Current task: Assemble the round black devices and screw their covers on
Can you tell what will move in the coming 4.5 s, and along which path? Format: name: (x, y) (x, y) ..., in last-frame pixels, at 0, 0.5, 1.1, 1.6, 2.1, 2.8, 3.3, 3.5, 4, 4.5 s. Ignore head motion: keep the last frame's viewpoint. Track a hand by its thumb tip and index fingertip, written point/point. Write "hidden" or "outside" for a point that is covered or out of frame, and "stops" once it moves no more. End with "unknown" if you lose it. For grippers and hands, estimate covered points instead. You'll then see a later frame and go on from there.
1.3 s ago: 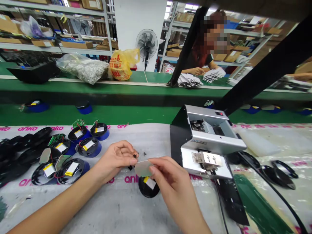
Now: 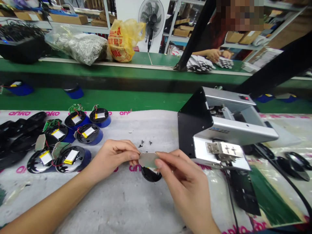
round black and blue device housing: (152, 172) (152, 172) (152, 172) (156, 172) (153, 181) (154, 177) (155, 175) (155, 176) (154, 176) (157, 179)
grey-backed green circuit board: (148, 160) (150, 160) (156, 161) (164, 183) (168, 185) (168, 181) (160, 177) (159, 183) (154, 178) (154, 177)
left hand: (140, 155)/(140, 160) (142, 155)/(141, 163) (153, 165)/(152, 155) (161, 188)/(158, 152) (158, 202)/(163, 171) (161, 174)/(163, 167) (158, 178)/(163, 167) (158, 180)/(162, 171) (159, 175)/(161, 169) (149, 171)/(159, 159)
right hand: (158, 160)/(154, 156) (159, 157)/(154, 151) (163, 168)/(149, 153) (164, 193)/(164, 171) (166, 195)/(168, 170) (166, 191)/(170, 167) (161, 186)/(158, 163) (161, 191)/(158, 165) (161, 193)/(150, 173) (168, 196)/(151, 177)

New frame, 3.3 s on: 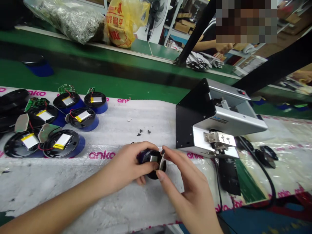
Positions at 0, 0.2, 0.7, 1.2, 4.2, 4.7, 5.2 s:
round black and blue device housing: (152, 163) (151, 163) (148, 162) (150, 162) hidden (153, 170) (154, 170)
grey-backed green circuit board: (162, 162) (161, 168) (154, 163) (154, 163) hidden (156, 169) (156, 169)
round black cover: hidden hidden hidden hidden (294, 214) (198, 181) (180, 181)
left hand: (158, 164)/(162, 154) (158, 166)/(162, 158) (160, 161)/(161, 156) (150, 156)/(159, 147) unknown
right hand: (161, 171)/(161, 149) (162, 175)/(161, 150) (160, 178)/(151, 159) (166, 181)/(151, 163) outside/(292, 180) (200, 194)/(195, 168) (173, 195)/(188, 172)

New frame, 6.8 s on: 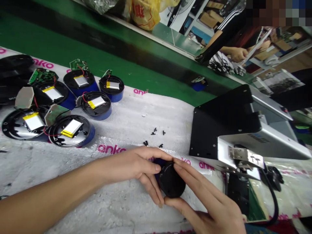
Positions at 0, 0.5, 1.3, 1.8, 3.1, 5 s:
round black and blue device housing: (165, 172) (164, 173) (167, 174) hidden (186, 171) (188, 169)
round black cover: (172, 180) (172, 179) (171, 176) hidden (190, 173) (193, 172)
black electric screwdriver: (237, 192) (237, 192) (237, 192) outside hidden hidden
left hand: (162, 169)/(178, 161) (161, 167)/(177, 165) (188, 178)/(168, 160) unknown
right hand: (172, 198)/(175, 167) (175, 192)/(173, 167) (263, 187)/(265, 174) outside unknown

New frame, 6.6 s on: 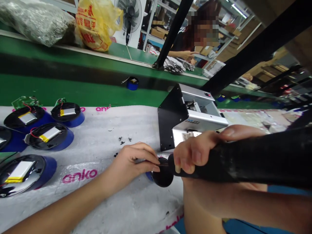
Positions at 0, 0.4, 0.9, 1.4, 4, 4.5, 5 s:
round black and blue device housing: (159, 173) (159, 173) (158, 171) (152, 169) hidden hidden hidden
round black cover: (163, 174) (163, 174) (162, 171) (155, 171) hidden hidden hidden
black electric screwdriver: (244, 162) (255, 171) hidden hidden (212, 150) stops
round black and blue device housing: hidden hidden hidden hidden (153, 162) (151, 169) (150, 170)
left hand: (162, 167)/(165, 169) (163, 166)/(168, 163) (169, 196)/(168, 161) (167, 189)/(166, 167) (151, 175)/(156, 151) (153, 187)/(162, 158) (151, 185)/(160, 158)

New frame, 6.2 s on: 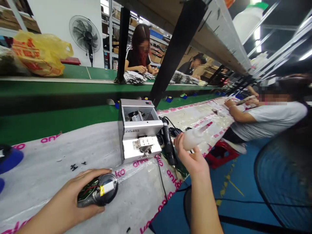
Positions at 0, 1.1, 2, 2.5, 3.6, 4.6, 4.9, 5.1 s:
round black and blue device housing: (100, 190) (90, 199) (92, 203) (92, 203) (92, 203) (92, 203) (92, 197) (98, 195)
grey-backed green circuit board: (88, 190) (79, 201) (66, 195) (86, 183) (84, 192) (93, 190) (101, 195) (104, 198)
left hand: (101, 205)/(111, 175) (88, 222)/(101, 174) (87, 193)/(89, 186) (85, 193)/(90, 183) (71, 185)/(78, 175) (84, 190)/(86, 180) (97, 223)/(105, 173) (101, 210)/(108, 174)

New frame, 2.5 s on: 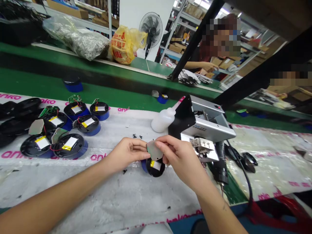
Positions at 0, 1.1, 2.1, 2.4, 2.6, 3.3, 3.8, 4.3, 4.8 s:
grey-backed green circuit board: (155, 150) (155, 156) (161, 158) (166, 165) (167, 168) (168, 176) (165, 173) (156, 165) (157, 164)
left hand: (153, 157)/(154, 152) (150, 146)/(150, 141) (157, 154)/(158, 148) (160, 183)/(166, 150) (158, 176)/(165, 153) (162, 163)/(162, 155) (162, 163)/(164, 159) (157, 180)/(163, 153) (159, 171)/(163, 152)
right hand: (156, 141)/(153, 148) (157, 162)/(157, 150) (163, 166)/(161, 148) (167, 169)/(161, 156) (165, 174)/(166, 158) (164, 185)/(167, 167) (163, 180)/(161, 162) (159, 175)/(154, 163) (164, 173)/(153, 163)

